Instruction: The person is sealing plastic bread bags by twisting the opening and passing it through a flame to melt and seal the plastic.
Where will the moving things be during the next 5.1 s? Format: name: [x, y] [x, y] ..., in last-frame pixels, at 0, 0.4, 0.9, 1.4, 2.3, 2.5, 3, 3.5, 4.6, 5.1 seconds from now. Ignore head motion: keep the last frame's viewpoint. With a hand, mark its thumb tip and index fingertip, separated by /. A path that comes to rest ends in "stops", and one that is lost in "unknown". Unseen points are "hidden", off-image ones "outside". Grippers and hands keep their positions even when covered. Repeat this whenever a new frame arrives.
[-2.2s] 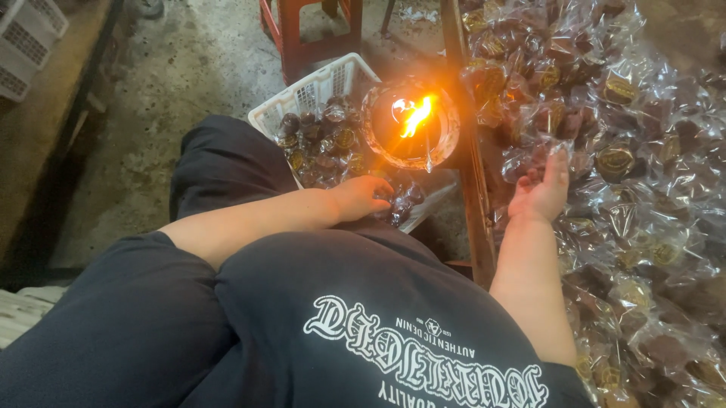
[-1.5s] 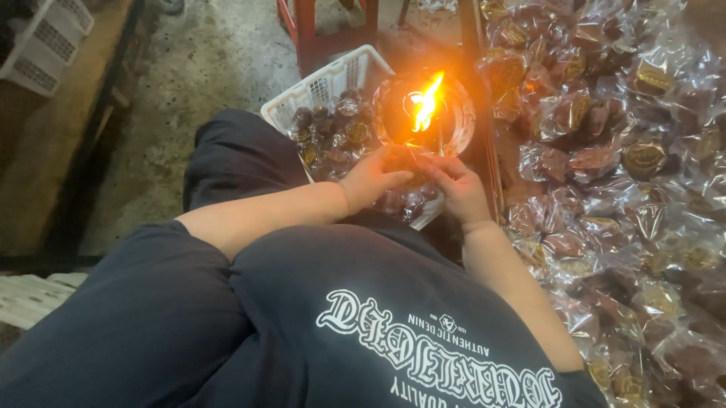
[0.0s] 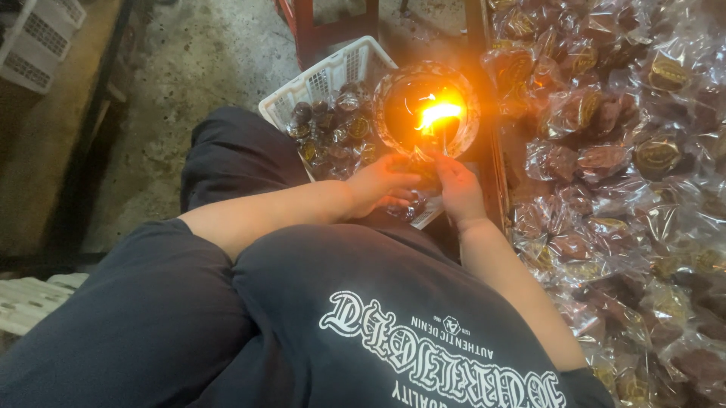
bread bun in clear plastic bag: [419, 171] [418, 172] [414, 188] [412, 192] hidden hidden hidden hidden hidden hidden
bread bun in clear plastic bag: [551, 161] [551, 161] [551, 161] [545, 159] [405, 187] [409, 189] [406, 197] [418, 169] [376, 165] [376, 165]
left hand: [421, 178]/[407, 158] [416, 173]/[408, 160] [404, 193]/[415, 185] [395, 187]/[395, 175] [421, 163]/[420, 157] [413, 164]/[413, 163] [412, 166]/[407, 162] [414, 171]/[405, 161] [356, 165]/[339, 151] [345, 164]/[341, 159]
right hand: [431, 157]/[428, 157] [433, 156]/[427, 151] [430, 165]/[434, 154] [528, 163]/[564, 145] [419, 167]/[423, 165] [422, 169]/[422, 169] [409, 175]/[408, 175] [427, 159]/[427, 150] [443, 160]/[435, 168] [435, 163]/[431, 178]

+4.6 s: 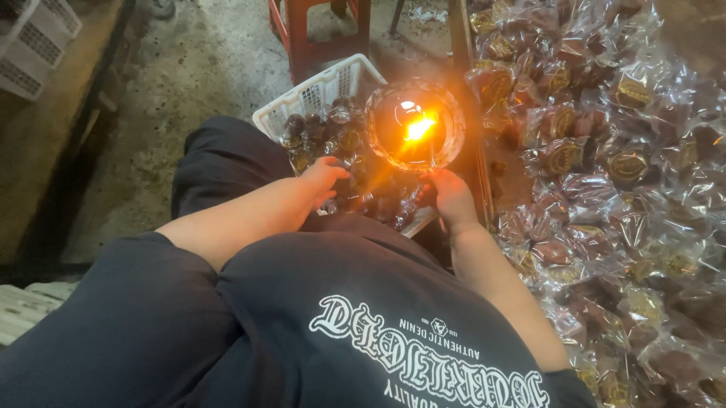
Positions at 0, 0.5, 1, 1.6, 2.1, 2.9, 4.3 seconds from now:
bread bun in clear plastic bag: hidden hidden [635, 198] [543, 177] [545, 174] [362, 180] [364, 176]
left hand: [348, 174]/[331, 161] [337, 174]/[333, 169] [339, 177]/[341, 176] [351, 182]/[354, 184] [343, 173]/[349, 175] [366, 181]/[375, 166] [358, 175]/[369, 153]
right hand: [432, 170]/[424, 177] [424, 171]/[421, 185] [618, 183]/[651, 202] [520, 178]/[558, 174] [521, 183]/[570, 171] [388, 180]/[396, 172] [381, 172]/[391, 175]

